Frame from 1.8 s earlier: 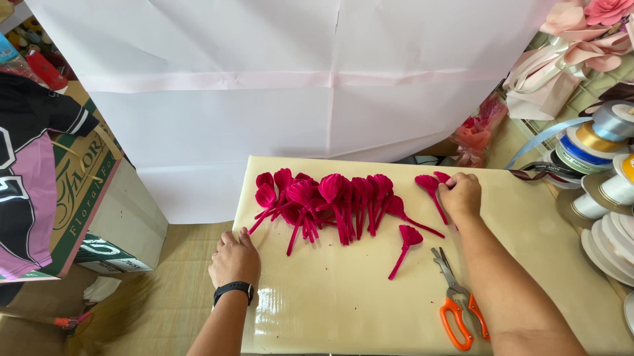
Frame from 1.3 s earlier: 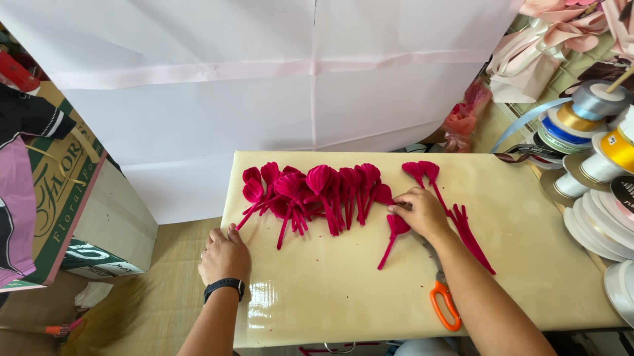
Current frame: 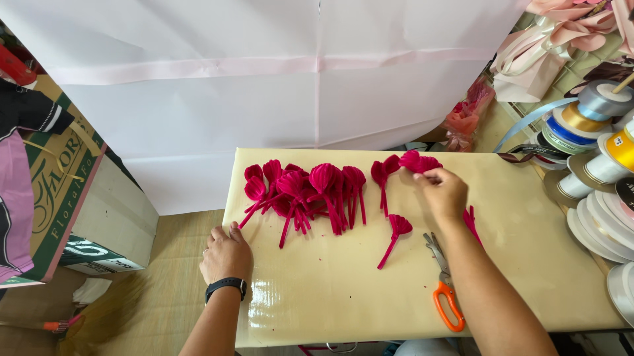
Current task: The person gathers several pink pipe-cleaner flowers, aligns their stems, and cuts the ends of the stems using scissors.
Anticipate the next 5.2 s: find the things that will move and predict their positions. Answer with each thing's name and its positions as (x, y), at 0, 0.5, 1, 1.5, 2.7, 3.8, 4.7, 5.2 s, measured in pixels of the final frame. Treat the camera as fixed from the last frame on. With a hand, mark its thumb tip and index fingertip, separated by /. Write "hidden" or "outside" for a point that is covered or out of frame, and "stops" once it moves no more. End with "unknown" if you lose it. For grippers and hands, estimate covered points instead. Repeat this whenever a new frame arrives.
pink pipe-cleaner flower: (411, 162) (449, 167) stops
pink pipe-cleaner flower: (398, 227) (398, 227) (398, 227) (398, 227) (398, 227) (394, 165) stops
pink pipe-cleaner flower: (355, 179) (355, 179) (355, 179) (355, 179) (355, 179) (355, 179) (368, 173) (367, 185)
right hand: (416, 176)/(422, 177) (446, 175)/(451, 177) (425, 167)/(431, 167) (392, 184)/(394, 178) (406, 182)/(413, 180) (404, 172)/(409, 169) (376, 196)/(381, 191) (370, 200)/(384, 186)

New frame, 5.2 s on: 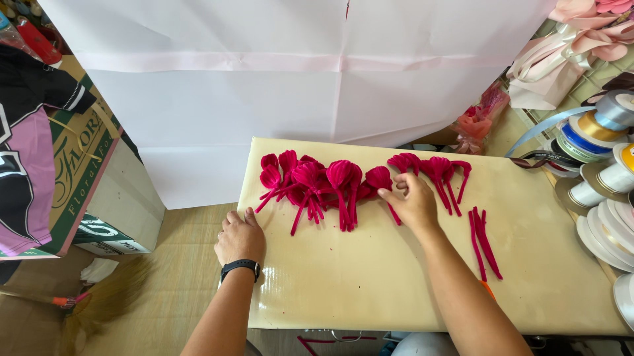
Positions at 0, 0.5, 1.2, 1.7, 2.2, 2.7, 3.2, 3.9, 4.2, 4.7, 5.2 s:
pink pipe-cleaner flower: (379, 179) (418, 150) (419, 156) (412, 159) stops
pink pipe-cleaner flower: hidden (380, 173) (380, 173) (383, 174) (366, 164) (370, 163) (376, 163) stops
right hand: (381, 194)/(396, 181) (408, 161)/(418, 166) (417, 166)/(427, 164) (380, 182)/(393, 178) (368, 173)/(374, 174) (375, 168)/(379, 179) (384, 173)/(392, 171) (339, 201)/(350, 198) (351, 197)/(356, 194) (360, 201)/(365, 198) (347, 194)/(357, 188)

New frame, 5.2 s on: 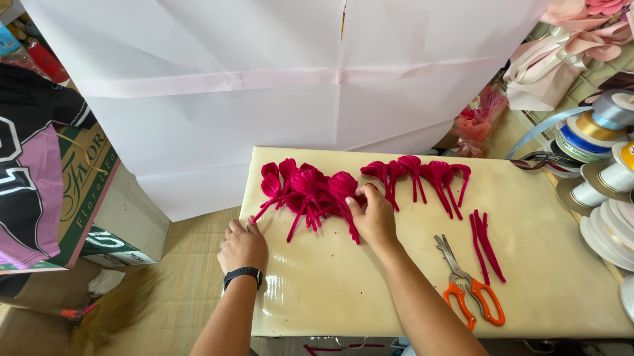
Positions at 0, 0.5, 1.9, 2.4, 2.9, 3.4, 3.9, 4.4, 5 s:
pink pipe-cleaner flower: (343, 186) (346, 182) (346, 176) (351, 178) (390, 192) (347, 160) (328, 165) stops
pink pipe-cleaner flower: hidden hidden hidden hidden (355, 182) (357, 180) (358, 177) (360, 175) (345, 167)
large bunch of pink pipe-cleaner flowers: (297, 190) (297, 190) (297, 190) (297, 190) (296, 197) (320, 221) (323, 231) stops
left hand: (250, 219)/(242, 231) (249, 220)/(241, 230) (252, 220)/(241, 227) (259, 219)/(255, 197) (279, 164)/(268, 153) (340, 213)/(329, 193) (294, 210)/(283, 195) (260, 208)/(242, 210) (264, 206)/(243, 211)
right hand: (348, 201)/(357, 194) (348, 202)/(358, 201) (355, 197)/(358, 192) (368, 196)/(368, 185) (388, 217)/(398, 210) (353, 180)/(358, 177) (338, 179)/(339, 179) (359, 192)/(360, 194) (388, 208)/(392, 209)

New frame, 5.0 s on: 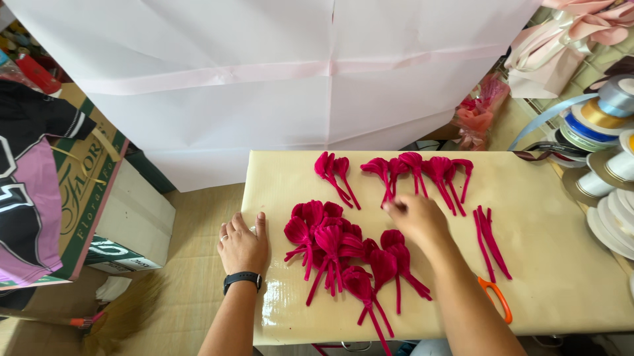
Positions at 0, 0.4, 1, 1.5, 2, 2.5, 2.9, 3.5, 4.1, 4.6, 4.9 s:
small bunch of pink pipe-cleaner flowers: (392, 253) (394, 247) (391, 249) (403, 246) (403, 253) (407, 246) (393, 249) (420, 235) (404, 228) (365, 170) (343, 166)
right hand: (388, 209)/(392, 210) (385, 267)/(393, 272) (379, 266)/(397, 264) (401, 259)/(405, 250) (403, 268)/(410, 253) (405, 263)/(423, 238) (377, 281)/(382, 256) (425, 230)/(427, 229) (390, 251)/(402, 237) (366, 166)/(366, 166) (345, 159)/(349, 154)

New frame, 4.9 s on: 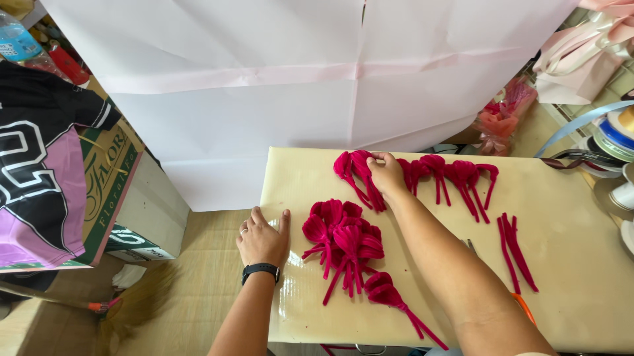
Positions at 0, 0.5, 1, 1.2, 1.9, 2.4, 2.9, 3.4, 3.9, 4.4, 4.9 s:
pink pipe-cleaner flower pair: (382, 290) (382, 290) (384, 275) (392, 272) (394, 253) (389, 244) (340, 145) (301, 162) (308, 165) (305, 163) (312, 168)
left hand: (288, 211)/(259, 213) (288, 211)/(259, 214) (286, 212)/(257, 211) (286, 213)/(257, 212) (285, 213)/(256, 211) (285, 213)/(255, 212) (285, 211)/(258, 214) (273, 210)/(258, 212) stops
right hand: (364, 159)/(369, 155) (388, 192)/(391, 188) (362, 297)/(390, 284) (384, 280)/(399, 277) (404, 266)/(409, 240) (381, 261)/(389, 255) (344, 145)/(351, 133) (302, 157)/(311, 155) (307, 164)/(318, 158) (307, 182)/(305, 178) (347, 215)/(353, 220)

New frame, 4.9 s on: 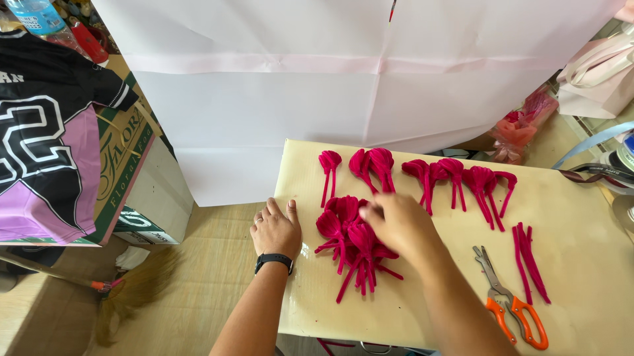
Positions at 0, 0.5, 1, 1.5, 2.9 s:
pink pipe-cleaner flower: (362, 235) (361, 245) (385, 229) (384, 242) (438, 252)
right hand: (366, 211)/(372, 216) (362, 258)/(369, 237) (389, 242)/(391, 237) (380, 247)/(378, 246) (466, 245)/(456, 225)

